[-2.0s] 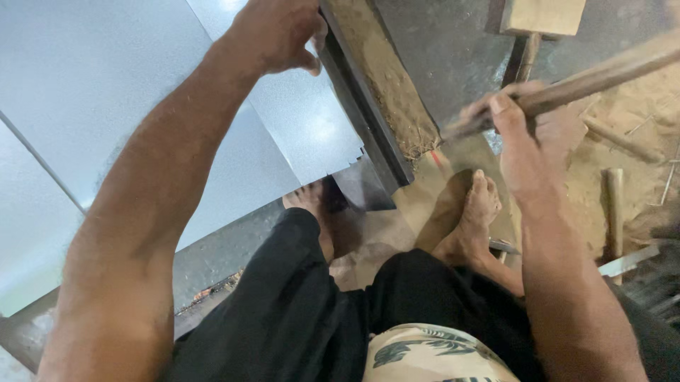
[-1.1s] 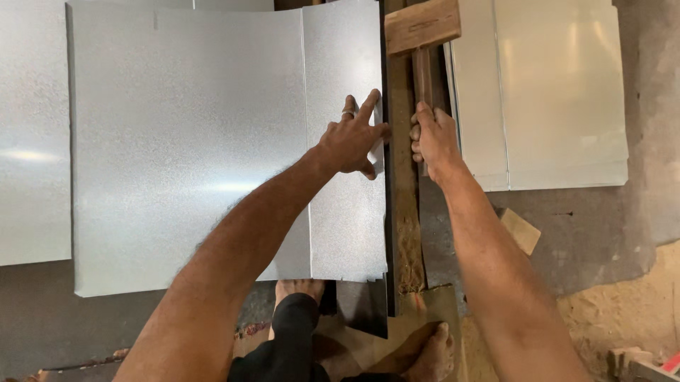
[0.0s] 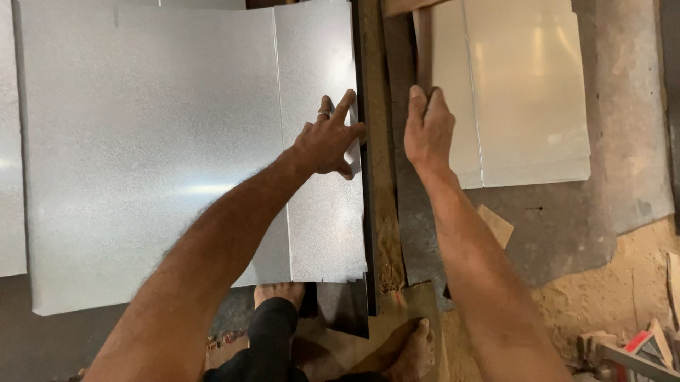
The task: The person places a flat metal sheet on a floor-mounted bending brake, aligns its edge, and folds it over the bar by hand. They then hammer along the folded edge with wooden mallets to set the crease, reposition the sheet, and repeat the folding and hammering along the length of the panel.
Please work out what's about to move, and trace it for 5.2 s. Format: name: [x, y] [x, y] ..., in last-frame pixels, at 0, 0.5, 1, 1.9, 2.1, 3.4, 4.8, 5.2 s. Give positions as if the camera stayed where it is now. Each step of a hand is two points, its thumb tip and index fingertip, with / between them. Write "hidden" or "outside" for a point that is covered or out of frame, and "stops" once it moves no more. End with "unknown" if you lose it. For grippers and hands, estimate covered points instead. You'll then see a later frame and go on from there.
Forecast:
wooden mallet: [424, 21] [395, 71] [402, 123] [391, 210] [492, 196] [435, 61] [425, 286] [434, 270]
creased galvanized metal sheet: [195, 154] [194, 142] [194, 152] [208, 164] [201, 160] [196, 153] [197, 196] [211, 240]
left hand: [349, 178]/[363, 136] [347, 183]/[342, 107] [346, 178]/[345, 106] [339, 178]/[342, 112] [337, 177]/[341, 108] [334, 182]/[340, 110] [333, 237]/[336, 241] [342, 246]/[340, 253]
right hand: [411, 94]/[410, 110] [402, 138]/[412, 155] [405, 194]/[407, 203] [412, 274]/[409, 286] [421, 245]/[411, 261] [395, 115]/[394, 128] [434, 333]/[419, 369] [418, 332]/[416, 323]

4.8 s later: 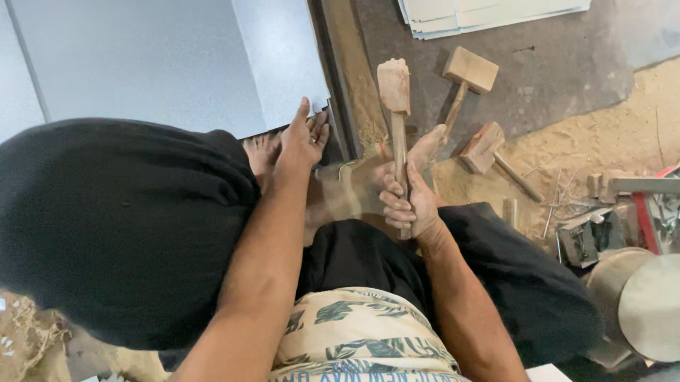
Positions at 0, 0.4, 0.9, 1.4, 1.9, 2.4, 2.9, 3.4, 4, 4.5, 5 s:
wooden mallet: [396, 111] [406, 100] [456, 92] [418, 86] [413, 87] [385, 114] [379, 54] outside outside outside outside
creased galvanized metal sheet: [170, 53] [196, 103] [233, 115] [198, 99] [183, 73] [177, 17] [172, 27] [167, 34] [166, 41] [165, 39] [162, 33]
left hand: [306, 91]/[314, 101] [319, 101]/[320, 111] [321, 103]/[321, 114] [321, 104]/[321, 114] [319, 102]/[319, 114] [340, 77]/[340, 103] unknown
right hand: [414, 158]/[402, 190] [400, 162]/[399, 160] [405, 145]/[408, 141] [428, 123]/[412, 134] [406, 131]/[394, 153] [387, 149]/[381, 171] [378, 100]/[374, 122] [376, 47]/[376, 72] outside outside outside

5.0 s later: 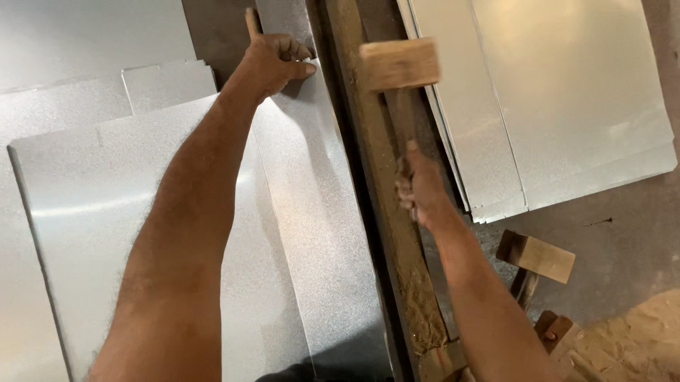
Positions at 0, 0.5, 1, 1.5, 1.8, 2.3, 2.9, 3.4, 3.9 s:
wooden mallet: [401, 83] [372, 156] [415, 279] [456, 342] [459, 317] [385, 242] [364, 178] [438, 208] [444, 245]
creased galvanized metal sheet: [191, 249] [201, 242] [217, 240] [227, 237] [229, 232] [220, 242] [237, 243] stops
left hand: [312, 70]/[306, 60] [310, 84]/[303, 49] [337, 265]/[348, 196] [307, 232]/[343, 200] [310, 232]/[342, 204] [318, 242]/[337, 211] [357, 282]/[336, 217] [356, 283]/[338, 215] [350, 277]/[335, 209]
right hand: [407, 139]/[398, 162] [392, 212]/[388, 233] [428, 341]/[437, 349] outside/[449, 381] [439, 354]/[438, 354] [417, 293]/[423, 290] [411, 211]/[407, 212] [432, 197]/[413, 207] [434, 283]/[423, 288]

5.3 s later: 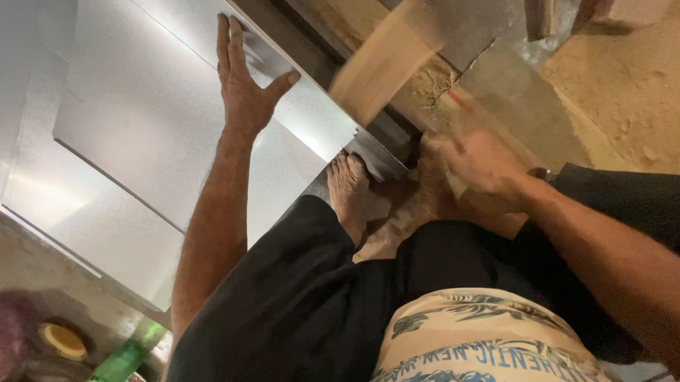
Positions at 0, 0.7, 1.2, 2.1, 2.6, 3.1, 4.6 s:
wooden mallet: [402, 69] outside outside outside outside outside outside
creased galvanized metal sheet: [186, 106] [181, 97] [184, 100] [186, 92] [183, 90] [185, 86] [149, 92]
left hand: [294, 79]/[233, 24] [303, 82]/[234, 20] [307, 83]/[235, 19] [311, 88]/[233, 20] [312, 89]/[236, 22] [313, 90]/[240, 22] [226, 36]/outside
right hand: [480, 87]/[467, 109] [437, 32]/[426, 53] [398, 27]/[393, 51] outside/[345, 3] outside outside [406, 40]/[424, 56]

